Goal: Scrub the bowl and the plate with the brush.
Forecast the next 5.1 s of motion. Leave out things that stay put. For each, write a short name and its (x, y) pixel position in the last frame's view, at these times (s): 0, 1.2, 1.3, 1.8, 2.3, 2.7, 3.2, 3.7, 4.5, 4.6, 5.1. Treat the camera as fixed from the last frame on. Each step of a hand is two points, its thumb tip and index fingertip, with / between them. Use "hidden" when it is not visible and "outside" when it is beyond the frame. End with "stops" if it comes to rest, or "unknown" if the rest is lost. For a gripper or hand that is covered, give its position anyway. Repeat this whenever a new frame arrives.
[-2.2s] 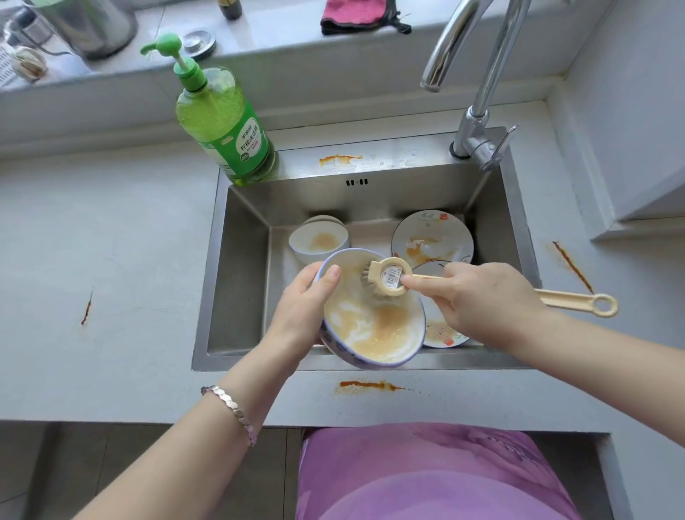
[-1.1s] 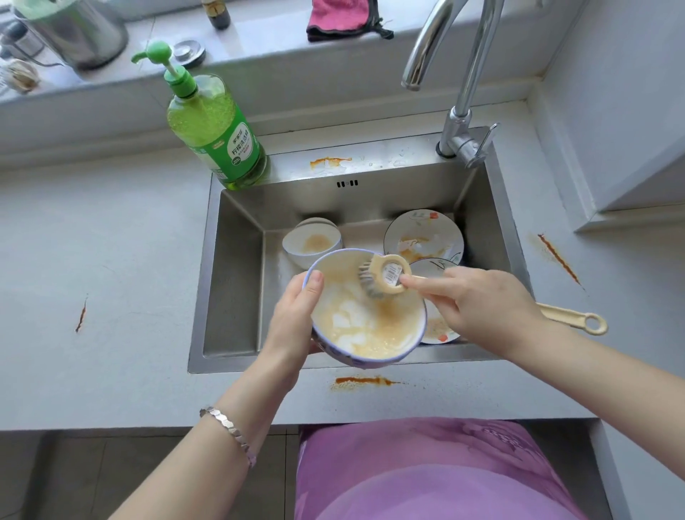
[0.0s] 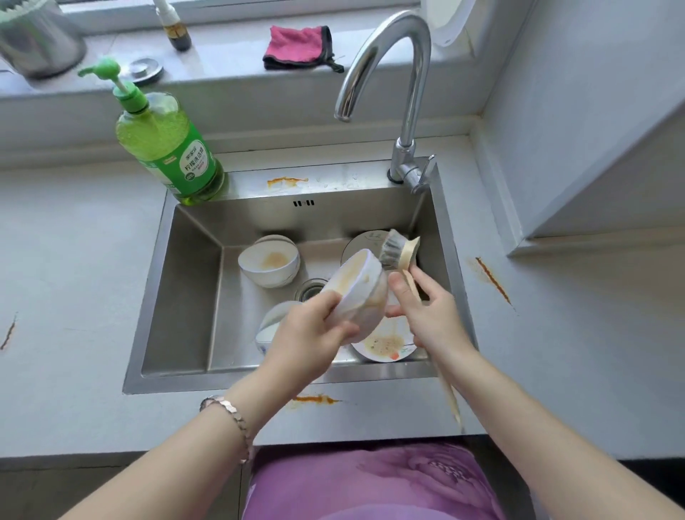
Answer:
white bowl with blue floral rim: (355, 295) (304, 285) (309, 276) (340, 307) (310, 287) (296, 291) (308, 298) (296, 296) (295, 254) (291, 246) (279, 238)
beige long-handled dish brush: (423, 313) (412, 294) (416, 297) (410, 303) (415, 301) (405, 308) (409, 297) (410, 296) (414, 281) (405, 300) (379, 316)
left hand: (352, 320)/(346, 323) (301, 305)/(303, 282) (301, 307)/(299, 285) (311, 296)/(324, 289) (316, 306)/(313, 287) (297, 312)/(301, 292) (307, 311)/(310, 291) (292, 317)/(294, 291) (278, 244)/(274, 233) (267, 237)/(269, 223) (283, 229)/(273, 223)
right hand: (386, 274)/(395, 257) (379, 278)/(358, 256) (383, 291)/(375, 253) (374, 350)/(362, 254) (373, 274)/(354, 251) (357, 301)/(331, 277) (373, 275)/(352, 254) (372, 276)/(353, 259) (384, 254)/(372, 235) (374, 272)/(364, 254) (351, 295)/(337, 264)

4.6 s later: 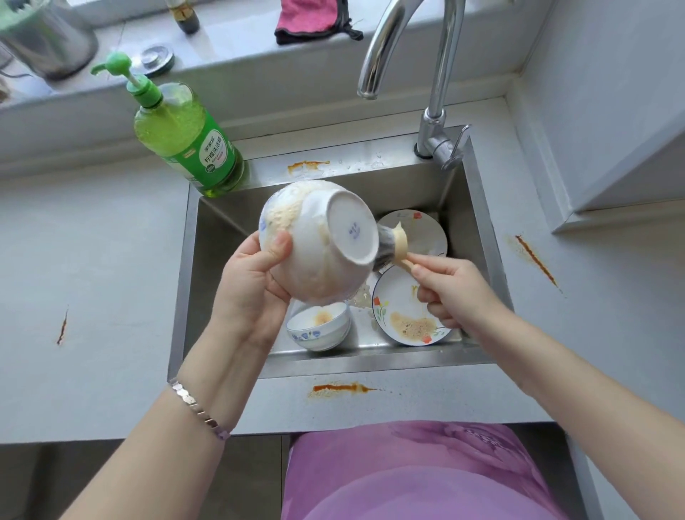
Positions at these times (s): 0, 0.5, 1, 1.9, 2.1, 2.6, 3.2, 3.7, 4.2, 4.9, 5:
white bowl with blue floral rim: (319, 242) (305, 234) (308, 235) (319, 271) (319, 279) (294, 272) (285, 228) (272, 237) (271, 241) (288, 237) (288, 237)
beige long-handled dish brush: (442, 292) (415, 311) (418, 316) (422, 309) (423, 306) (401, 309) (390, 286) (378, 292) (398, 314) (473, 316) (482, 312)
left hand: (293, 234)/(295, 220) (309, 223)/(298, 218) (302, 219)/(289, 215) (321, 268)/(313, 255) (319, 281)/(312, 266) (285, 269)/(283, 257) (288, 242)/(281, 240) (269, 257)/(257, 251) (274, 257)/(267, 259) (368, 274)/(367, 264) (381, 276)/(380, 268)
right hand: (408, 263)/(395, 243) (384, 290)/(368, 257) (389, 291)/(374, 260) (387, 285)/(370, 262) (394, 284)/(381, 265) (373, 286)/(364, 272) (371, 269)/(367, 253) (362, 276)/(358, 259) (377, 295)/(374, 279) (448, 300)/(443, 281) (460, 298)/(453, 279)

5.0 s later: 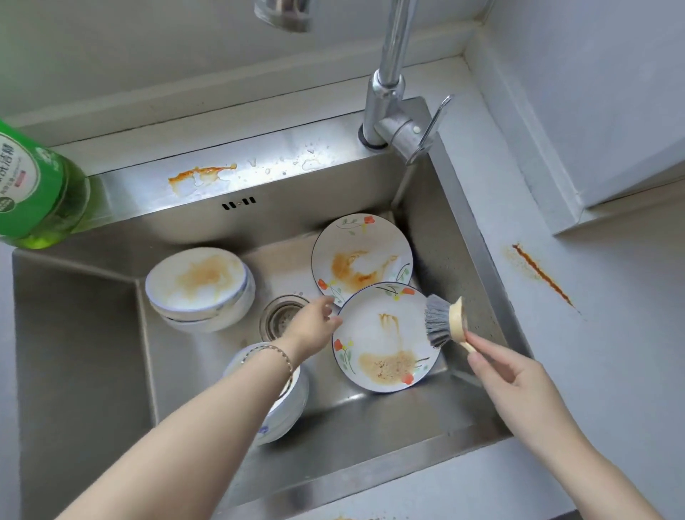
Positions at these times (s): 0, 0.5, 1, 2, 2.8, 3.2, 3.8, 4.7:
beige long-handled dish brush: (507, 378) (556, 377) (537, 358) (458, 399) (467, 400) (443, 483) outside outside
white plate with orange flowers: (386, 337) (373, 340) (300, 367) (337, 436) (347, 516) (325, 474) (276, 460) (239, 415)
left hand: (340, 316)/(335, 300) (317, 341)/(332, 326) (269, 492)/(247, 385) outside/(284, 460) outside/(242, 460) outside/(245, 427) outside/(175, 426) outside/(149, 372)
right hand: (465, 353)/(454, 331) (505, 350)/(497, 329) (440, 328)/(380, 303) (364, 364)/(286, 333) (380, 378)/(305, 349) (358, 488)/(267, 473) outside/(318, 517) (404, 490)/(317, 462)

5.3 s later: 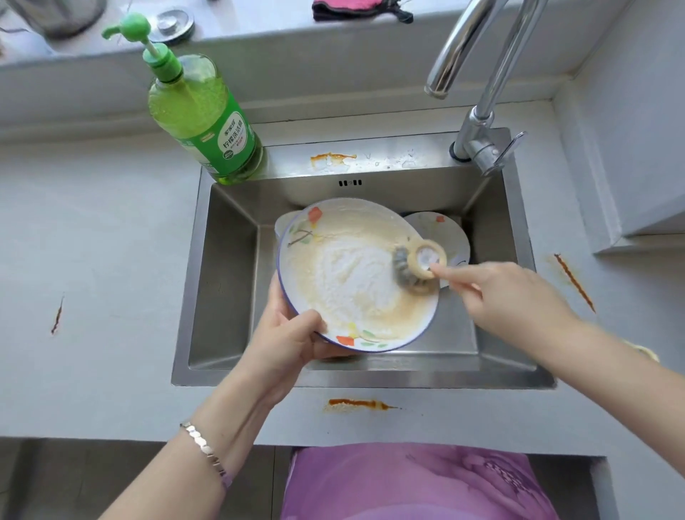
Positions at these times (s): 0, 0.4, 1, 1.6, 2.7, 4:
beige long-handled dish brush: (506, 297) (448, 273) (487, 340) (518, 337) (496, 302) (481, 350)
white plate with orange flowers: (358, 274) (389, 296) (373, 292) (409, 302) (365, 292) (392, 282)
left hand: (333, 325)/(317, 254) (352, 357)/(351, 283) (346, 344)/(341, 286) (387, 346)/(417, 319) (368, 311)/(365, 255) (395, 310)/(353, 246)
right hand: (453, 272)/(420, 258) (404, 254)/(372, 234) (447, 287)/(450, 267) (472, 291)/(488, 293) (450, 274)/(424, 243) (442, 296)/(445, 264)

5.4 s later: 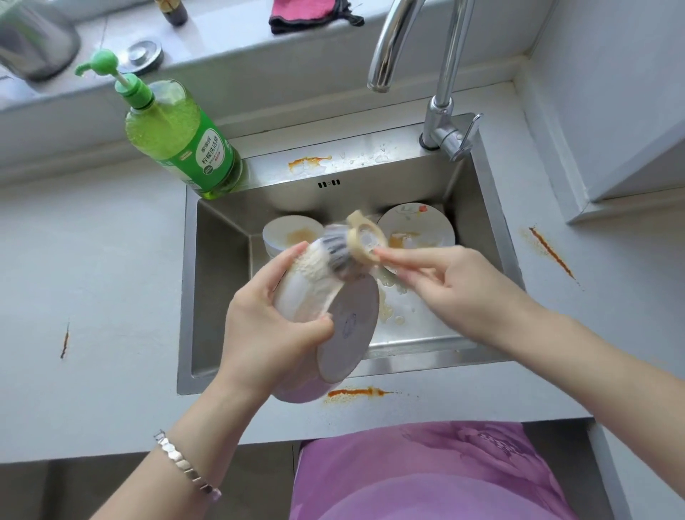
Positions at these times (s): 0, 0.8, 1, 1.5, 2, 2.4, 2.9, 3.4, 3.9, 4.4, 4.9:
beige long-handled dish brush: (444, 281) (455, 289) (455, 297) (452, 278) (413, 315) (394, 344) (411, 327) (461, 295) (418, 349) (422, 344) (427, 320)
white plate with orange flowers: (324, 319) (320, 307) (318, 302) (313, 288) (274, 241) (275, 245) (279, 246) (317, 286) (304, 287) (301, 303) (316, 316)
left hand: (334, 320)/(316, 241) (322, 307)/(295, 238) (318, 301)/(289, 233) (300, 280)/(256, 226) (262, 228)/(196, 213) (267, 229)/(200, 212) (268, 231)/(204, 217) (305, 287)/(254, 230) (296, 273)/(248, 231) (302, 291)/(253, 243) (312, 300)/(269, 254)
right hand: (393, 262)/(360, 244) (410, 272)/(389, 246) (419, 277)/(403, 258) (422, 256)/(403, 234) (384, 294)/(364, 264) (360, 333)/(334, 298) (381, 309)/(360, 281) (430, 270)/(419, 247) (378, 336)/(345, 306) (382, 329)/(356, 308) (388, 305)/(361, 274)

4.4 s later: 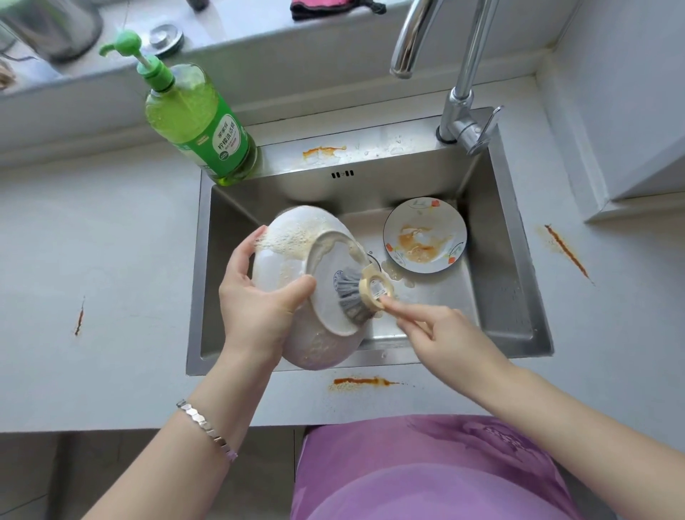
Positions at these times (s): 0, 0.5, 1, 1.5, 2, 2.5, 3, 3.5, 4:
beige long-handled dish brush: (432, 335) (438, 310) (427, 310) (458, 286) (410, 327) (474, 315) (490, 300) (501, 289) (512, 279)
white plate with orange flowers: (314, 287) (327, 301) (330, 301) (327, 286) (305, 267) (338, 267) (385, 280) (413, 289) (411, 264)
left hand: (315, 276)/(269, 226) (324, 285)/(283, 238) (327, 292)/(293, 237) (326, 281)/(285, 226) (297, 245)/(243, 216) (345, 270)/(325, 221) (379, 318)/(404, 293) (362, 291)/(368, 264) (376, 270)/(387, 244)
right hand: (393, 318)/(368, 296) (400, 294)/(374, 262) (378, 294)/(346, 269) (416, 269)/(395, 247) (370, 310)/(342, 288) (439, 293)/(431, 270) (451, 287)/(459, 270) (471, 295)/(469, 278) (480, 264)/(477, 252)

